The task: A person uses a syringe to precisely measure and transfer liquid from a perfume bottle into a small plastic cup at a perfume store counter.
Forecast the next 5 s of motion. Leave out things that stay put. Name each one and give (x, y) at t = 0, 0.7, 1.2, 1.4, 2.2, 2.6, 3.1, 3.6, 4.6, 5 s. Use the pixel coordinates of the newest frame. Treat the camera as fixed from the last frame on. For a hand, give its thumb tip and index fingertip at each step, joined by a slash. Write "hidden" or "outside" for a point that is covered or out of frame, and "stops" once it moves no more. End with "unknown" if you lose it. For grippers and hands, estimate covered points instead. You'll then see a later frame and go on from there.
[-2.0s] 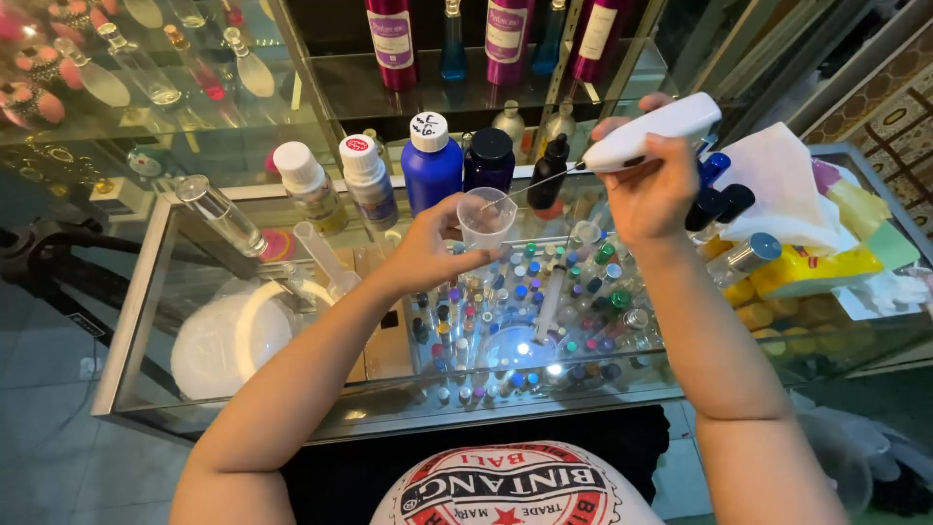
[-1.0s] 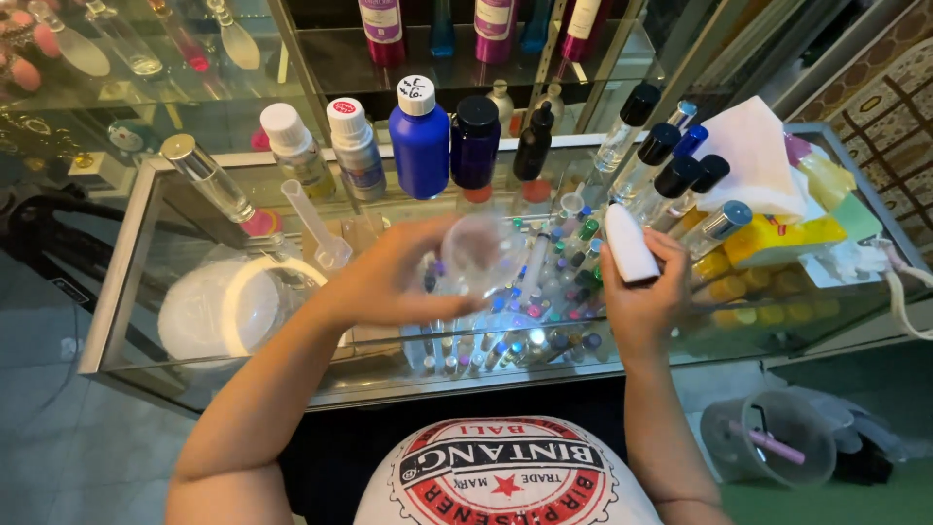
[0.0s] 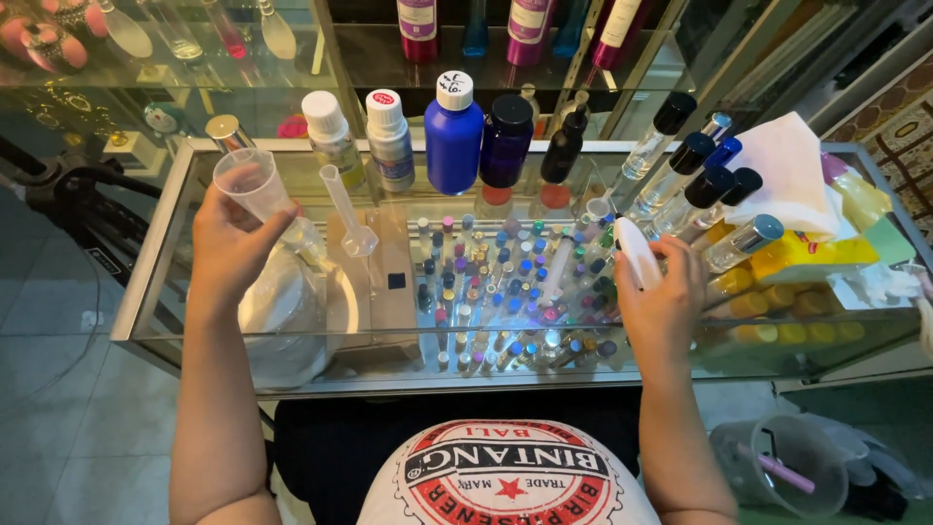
dark purple bottle: (506, 143) (505, 149) (499, 210) stops
black screw cap: (510, 112) (510, 115) (505, 181) (506, 180) (503, 177) (501, 177) (503, 177) (503, 177) (534, 215) (536, 215)
left hand: (300, 212)/(258, 171) (185, 344)/(171, 349) (511, 248)/(471, 170) (530, 230)/(506, 173) (519, 231)/(510, 177) (523, 232)/(511, 169) (523, 234)/(510, 182) stops
right hand: (621, 255)/(651, 247) (491, 135)/(500, 87) (490, 206)/(489, 160) (487, 195)/(495, 149) (490, 201)/(500, 144) (492, 205)/(497, 144) (505, 207)/(491, 154) (491, 206)/(491, 156) (537, 241)/(528, 195) (579, 269)/(562, 258)

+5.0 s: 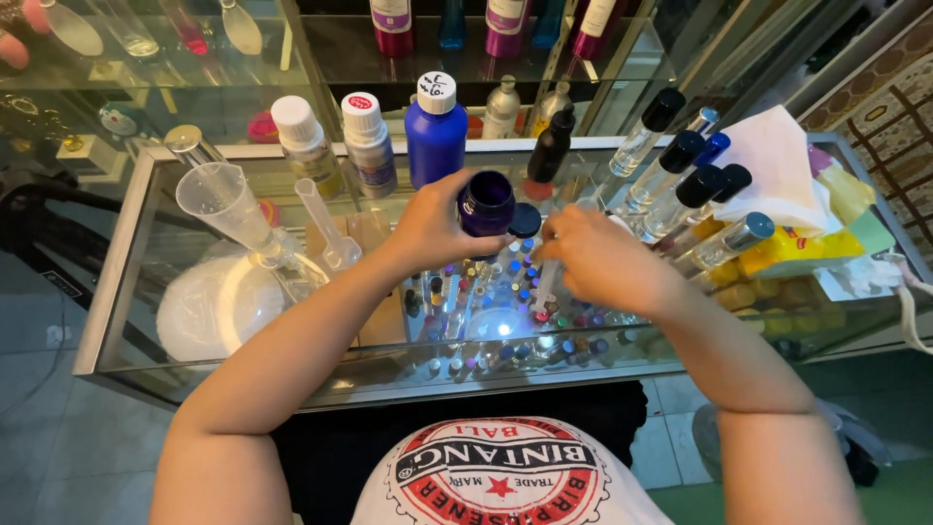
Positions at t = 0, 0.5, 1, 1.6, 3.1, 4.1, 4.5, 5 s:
plastic syringe with long needle: (547, 280) (623, 231) (566, 98) (546, 123) (528, 138) (537, 129) (549, 123) (552, 122)
left hand: (506, 242)/(494, 182) (511, 243)/(498, 182) (501, 240)/(498, 183) (518, 237)/(496, 174) (519, 239)/(501, 173) (520, 241)/(486, 167) (532, 289)/(488, 171) (347, 215)/(282, 186)
right hand: (570, 273)/(553, 262) (616, 258)/(595, 224) (552, 109)/(554, 93) (583, 82)/(529, 105) (559, 101)/(521, 138) (575, 86)/(531, 145) (585, 80)/(537, 145) (587, 77)/(536, 145)

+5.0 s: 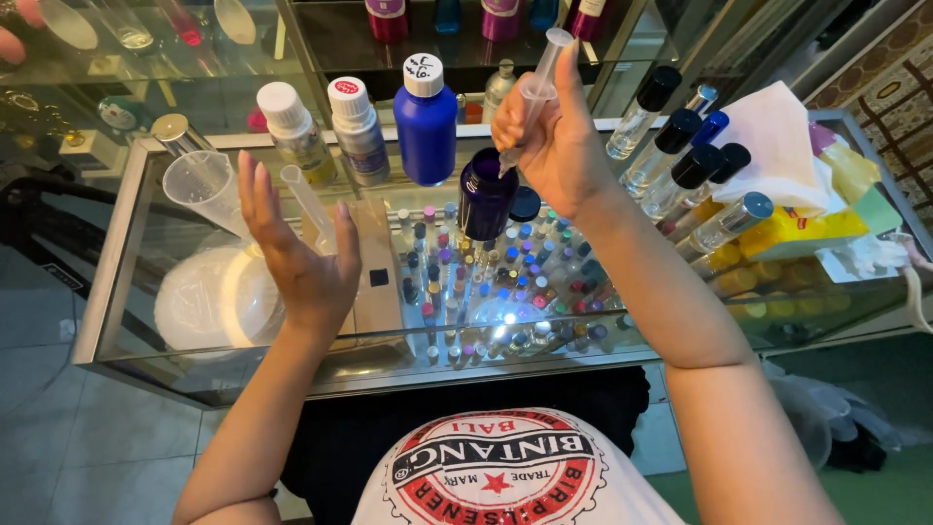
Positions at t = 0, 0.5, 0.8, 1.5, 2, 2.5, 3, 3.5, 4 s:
plastic syringe with long needle: (534, 102) (545, 92) (601, 70) (705, 59) (663, 68) stops
narrow clear graduated cylinder: (312, 209) (317, 206) (403, 185) (441, 179) stops
left hand: (335, 203)/(265, 174) (330, 196)/(307, 162) (419, 181)/(418, 143) (466, 180)/(461, 151) (471, 186)/(467, 157) stops
right hand: (572, 54)/(522, 128) (596, 46)/(531, 113) (686, 29)/(595, 74) (829, 39)/(712, 83) (765, 38)/(671, 82) (756, 35)/(674, 84) stops

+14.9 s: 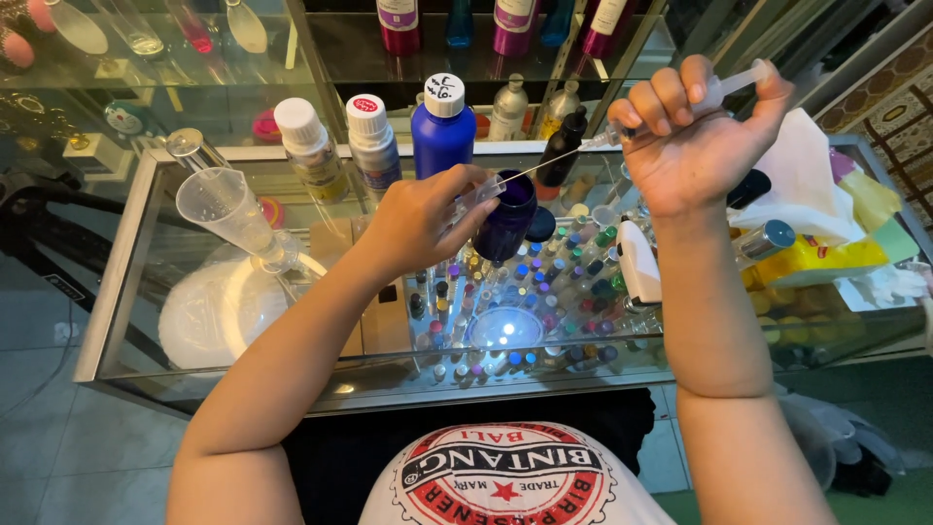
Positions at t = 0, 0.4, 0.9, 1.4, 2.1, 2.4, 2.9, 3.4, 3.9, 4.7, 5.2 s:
plastic syringe with long needle: (691, 102) (690, 103) (689, 104) (688, 103) (689, 102) (690, 101) (688, 102) (687, 105) (686, 104) (693, 108) (633, 285)
narrow clear graduated cylinder: (459, 206) (460, 207) (460, 207) (461, 207) (460, 205) (460, 205) (460, 205) (460, 204) (461, 204) (460, 204) (452, 183)
left hand: (491, 209)/(484, 186) (492, 209)/(485, 187) (491, 211)/(486, 185) (492, 210)/(486, 185) (491, 208)/(488, 182) (491, 207)/(486, 183) (488, 205)/(486, 180) (489, 207)/(486, 181) (490, 204)/(485, 178) (489, 204)/(486, 182) (480, 182)/(474, 163)
right hand: (763, 73)/(698, 110) (763, 72)/(699, 111) (762, 73)/(700, 110) (761, 74)/(699, 111) (758, 72)/(702, 109) (759, 71)/(702, 106) (752, 71)/(702, 107) (748, 76)/(699, 108) (743, 74)/(698, 108) (765, 79)/(709, 105) (613, 302)/(629, 298)

